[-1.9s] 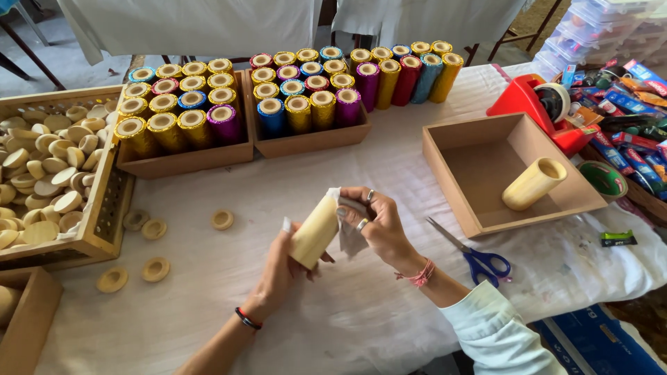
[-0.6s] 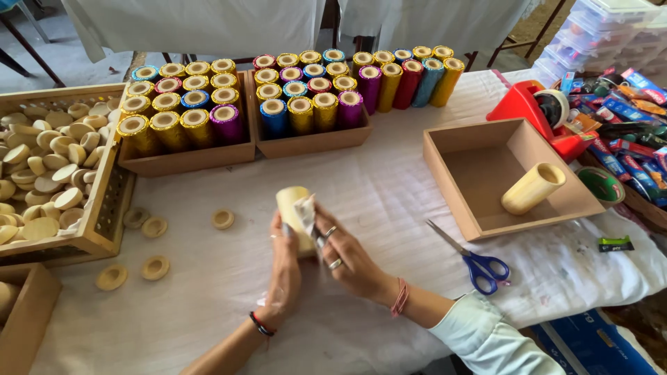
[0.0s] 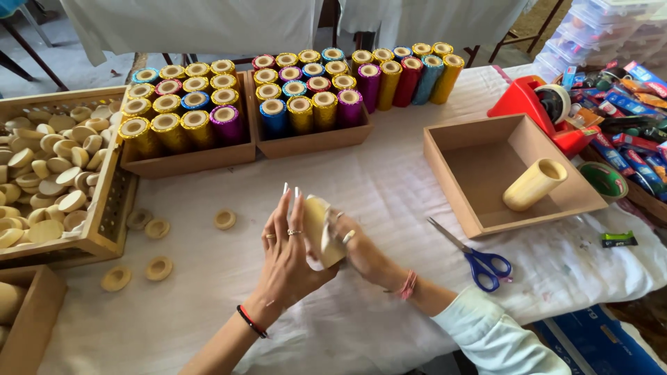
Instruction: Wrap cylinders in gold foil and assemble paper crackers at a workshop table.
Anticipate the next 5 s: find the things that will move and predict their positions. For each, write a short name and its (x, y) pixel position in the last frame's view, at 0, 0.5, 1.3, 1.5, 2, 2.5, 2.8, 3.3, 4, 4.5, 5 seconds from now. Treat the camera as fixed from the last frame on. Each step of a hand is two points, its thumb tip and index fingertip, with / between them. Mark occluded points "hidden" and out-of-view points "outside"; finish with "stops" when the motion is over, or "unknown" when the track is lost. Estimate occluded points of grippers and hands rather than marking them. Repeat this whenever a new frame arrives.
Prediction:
hollow wooden cylinder: (322, 231) (337, 251) (305, 202) (296, 194) (292, 198) (303, 209) (310, 208) (300, 202) (311, 205) (323, 228) (326, 209)
white wiping cloth: (331, 231) (340, 228) (340, 251) (313, 209) (309, 217) (337, 248) (318, 200) (322, 211) (323, 220) (345, 246) (340, 221)
left hand: (338, 263)/(298, 196) (353, 277)/(323, 228) (323, 238)/(281, 172) (314, 223)/(279, 172) (313, 228)/(267, 179) (329, 244)/(280, 184) (329, 247)/(291, 193) (323, 236)/(278, 182) (326, 245)/(287, 192) (343, 253)/(305, 202) (342, 234)/(288, 189)
right hand: (336, 223)/(323, 215) (340, 214)/(317, 225) (334, 225)/(322, 209) (307, 214)/(316, 184) (304, 220)/(311, 200) (323, 199)/(305, 208) (305, 229)/(317, 195) (310, 225)/(321, 202) (312, 226)/(320, 194) (326, 200)/(308, 208) (348, 194)/(324, 192)

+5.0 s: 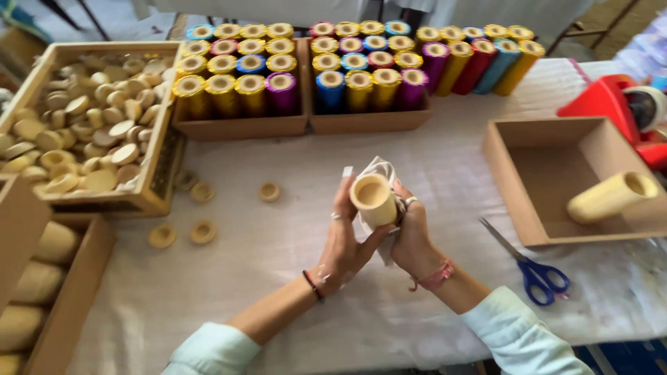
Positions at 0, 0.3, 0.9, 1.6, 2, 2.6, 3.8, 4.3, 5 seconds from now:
hollow wooden cylinder: (374, 200) (357, 195) (351, 205) (346, 186) (390, 197) (379, 194) (447, 154) stops
white wiping cloth: (386, 214) (375, 235) (373, 184) (378, 197) (402, 189) (400, 181) (395, 196) (356, 178) (101, 211)
round wooden cap: (270, 192) (270, 192) (270, 192) (270, 192) (270, 192) (270, 192) (441, 180) (424, 195) (424, 195)
left hand: (390, 228)/(340, 175) (373, 215)/(342, 183) (365, 214)/(359, 176) (309, 183)/(326, 186) (374, 226)/(370, 205) (368, 221)/(358, 183) (421, 202)/(423, 188) (374, 205)/(369, 181) (137, 224)/(113, 221)
right hand: (397, 186)/(371, 181) (380, 206)/(363, 204) (372, 194)/(373, 171) (382, 195)/(379, 185) (409, 165)/(397, 173) (375, 207)/(392, 168) (394, 209)/(403, 189) (393, 201)/(389, 180) (339, 251)/(323, 221)

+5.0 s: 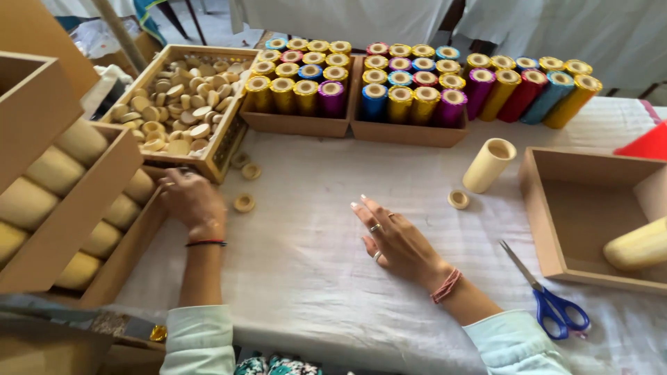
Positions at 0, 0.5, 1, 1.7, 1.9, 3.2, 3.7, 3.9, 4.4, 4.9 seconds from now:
white wiping cloth: (183, 172) (178, 184) (171, 202) stops
gold and silver foil sheet: hidden hidden outside outside outside (282, 237) (20, 362) outside outside outside
left hand: (207, 187)/(190, 180) (205, 169)/(179, 173) outside outside outside (224, 216)/(259, 191) unknown
right hand: (367, 239)/(356, 206) (366, 231)/(357, 197) (370, 211)/(367, 194) (378, 203)/(378, 190) (376, 208)/(373, 197) (363, 252)/(372, 214) (360, 251)/(372, 219) (348, 252)/(359, 219) (362, 226)/(370, 195) (374, 239)/(381, 204)

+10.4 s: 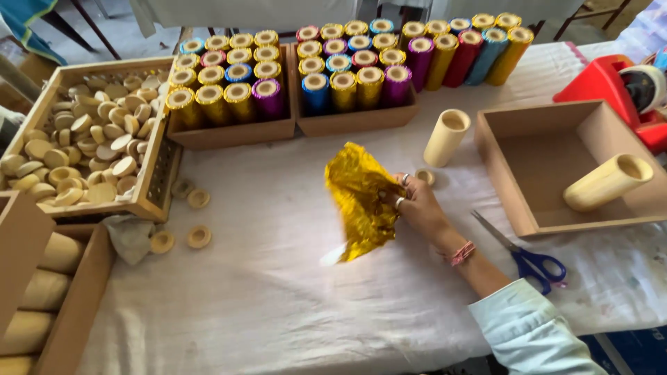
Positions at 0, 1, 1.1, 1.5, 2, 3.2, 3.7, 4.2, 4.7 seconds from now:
gold and silver foil sheet: (362, 201) (362, 195) (359, 204) (352, 212) (360, 221) (341, 230) (342, 221) (339, 232) (344, 241)
left hand: outside/(517, 355) (340, 208)/(339, 190) (339, 209)/(339, 193) (322, 191)/(326, 197) (336, 203)/(316, 177) (288, 176)/(292, 183) (280, 184)/(281, 190) (317, 209)/(310, 193) (364, 269)/(359, 206)
right hand: (384, 193)/(375, 184) (392, 198)/(394, 159) (378, 214)/(377, 180) (400, 191)/(393, 191) (401, 186)/(398, 182) (392, 187)/(390, 189) (411, 173)/(413, 173) (396, 189)/(398, 185) (407, 187)/(402, 178)

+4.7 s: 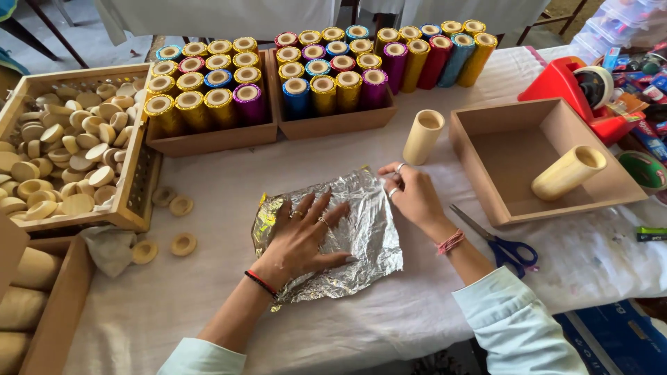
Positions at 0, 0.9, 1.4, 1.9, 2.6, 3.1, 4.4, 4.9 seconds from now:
hollow wooden cylinder: (422, 138) (422, 138) (422, 138) (422, 138) (414, 145) (349, 197) (301, 224) (304, 231)
gold and silver foil sheet: (331, 235) (319, 233) (316, 214) (317, 196) (321, 204) (311, 198) (301, 186) (288, 192)
left hand: (352, 260)/(343, 201) (334, 244)/(323, 189) (260, 191)/(235, 154) (341, 220)/(318, 190) (353, 245)/(337, 194) (332, 258)/(325, 196) (287, 248)/(282, 240) (291, 246)/(279, 238)
right hand: (387, 180)/(383, 172) (350, 249)/(345, 198) (341, 246)/(351, 188) (353, 228)/(356, 194) (408, 154)/(426, 143) (370, 199)/(368, 187) (316, 239)/(318, 214) (325, 263)/(316, 218)

